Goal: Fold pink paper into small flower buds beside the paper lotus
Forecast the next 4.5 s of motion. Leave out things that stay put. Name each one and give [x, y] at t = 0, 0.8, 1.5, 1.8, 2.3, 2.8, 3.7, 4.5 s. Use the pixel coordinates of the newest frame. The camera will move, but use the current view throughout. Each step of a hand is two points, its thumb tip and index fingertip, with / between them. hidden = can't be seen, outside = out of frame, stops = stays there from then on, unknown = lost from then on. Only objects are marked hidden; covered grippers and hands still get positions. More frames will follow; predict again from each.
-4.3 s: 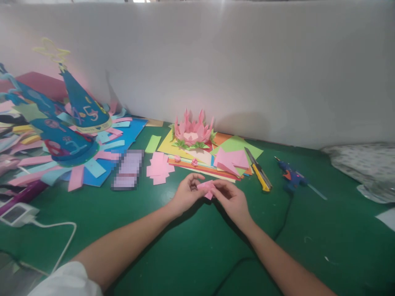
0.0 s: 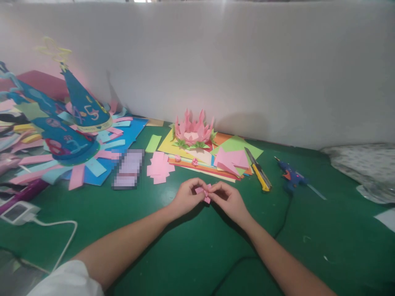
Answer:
left hand: [209, 193]/[207, 192] [211, 190]/[202, 182] [211, 192]/[200, 182] [211, 194]/[202, 183] [211, 193]/[201, 183] stops

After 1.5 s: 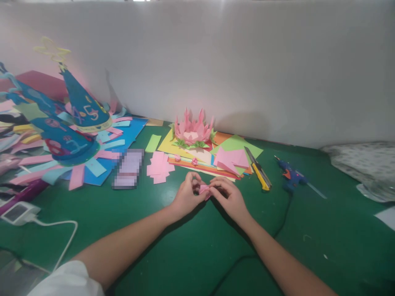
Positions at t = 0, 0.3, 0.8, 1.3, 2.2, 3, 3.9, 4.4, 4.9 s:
small folded pink paper: [206, 191] [206, 191] [206, 192] [207, 191] [206, 189] [208, 189] [213, 185] [207, 184] [208, 183]
left hand: [210, 191]/[200, 182] [211, 193]/[202, 182] [211, 193]/[201, 182] [210, 191]/[198, 180] [209, 188]/[198, 178] [210, 188]/[200, 180] [210, 186]/[200, 178] [208, 182]/[209, 186] [209, 184]/[210, 183]
right hand: [211, 189]/[210, 189] [211, 189]/[211, 192] [212, 189]/[212, 193] [212, 189]/[211, 191] [213, 192]/[208, 191] [212, 188]/[213, 192] [217, 185]/[218, 187] [213, 191]/[207, 190] [214, 187]/[213, 190]

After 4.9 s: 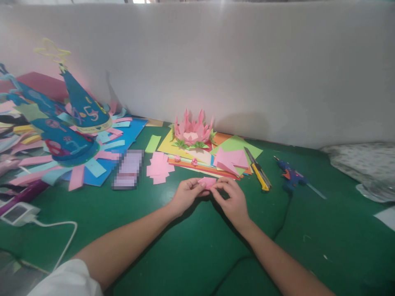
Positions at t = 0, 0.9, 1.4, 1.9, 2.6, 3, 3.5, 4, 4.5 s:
small folded pink paper: [207, 183] [209, 186] [209, 186] [212, 186] [209, 189] [209, 193] [207, 194] stops
left hand: [209, 184]/[210, 183] [211, 187]/[212, 185] [212, 192]/[209, 183] [213, 189]/[207, 187] stops
right hand: [213, 188]/[212, 190] [213, 189]/[215, 195] [213, 189]/[215, 181] [212, 189]/[215, 192] [211, 186]/[216, 188] [214, 190]/[212, 190] [212, 192]/[208, 193] [212, 189]/[212, 190] [210, 190]/[214, 190]

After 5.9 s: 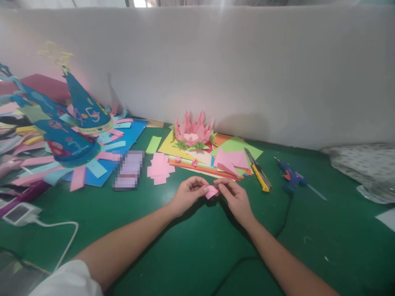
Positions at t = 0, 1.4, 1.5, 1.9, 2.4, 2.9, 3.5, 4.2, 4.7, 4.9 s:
small folded pink paper: [212, 192] [214, 200] [214, 200] [213, 203] [209, 202] [208, 198] [212, 197] stops
left hand: [210, 189]/[208, 187] [212, 196]/[209, 196] [211, 197]/[210, 197] [211, 198]/[209, 199] [210, 196]/[207, 200] [209, 192]/[207, 196] [212, 199]/[214, 193] [212, 197]/[209, 195] stops
right hand: [219, 185]/[214, 186] [212, 194]/[211, 193] [213, 194]/[211, 195] [212, 198]/[212, 198] [212, 198]/[212, 198] [212, 196]/[213, 197] [215, 193]/[218, 196] [214, 194]/[216, 195] stops

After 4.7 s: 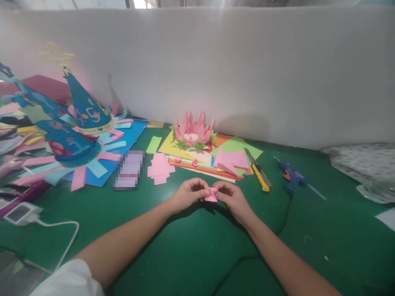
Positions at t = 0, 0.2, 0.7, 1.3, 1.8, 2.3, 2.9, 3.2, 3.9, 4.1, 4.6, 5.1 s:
small folded pink paper: [211, 195] [211, 197] [211, 198] [212, 197] [210, 196] [210, 196] [208, 194] [209, 194] [208, 185] [210, 187] [210, 187] [208, 189]
left hand: [212, 193]/[208, 192] [212, 193]/[210, 193] [211, 195]/[208, 195] [211, 195]/[210, 194] [210, 192]/[206, 193] [211, 191]/[206, 194] [209, 190]/[207, 192] [209, 192]/[208, 193] [202, 185]/[207, 183] [202, 187]/[209, 185] [204, 187]/[211, 186] [208, 187]/[208, 186]
right hand: [213, 193]/[215, 192] [213, 194]/[214, 193] [212, 195]/[213, 194] [213, 194]/[214, 192] [209, 194]/[214, 194] [210, 192]/[214, 192] [210, 192]/[213, 188] [212, 192]/[218, 193] [213, 186]/[211, 193] [212, 188]/[211, 193] [211, 188]/[214, 193] [212, 193]/[212, 200]

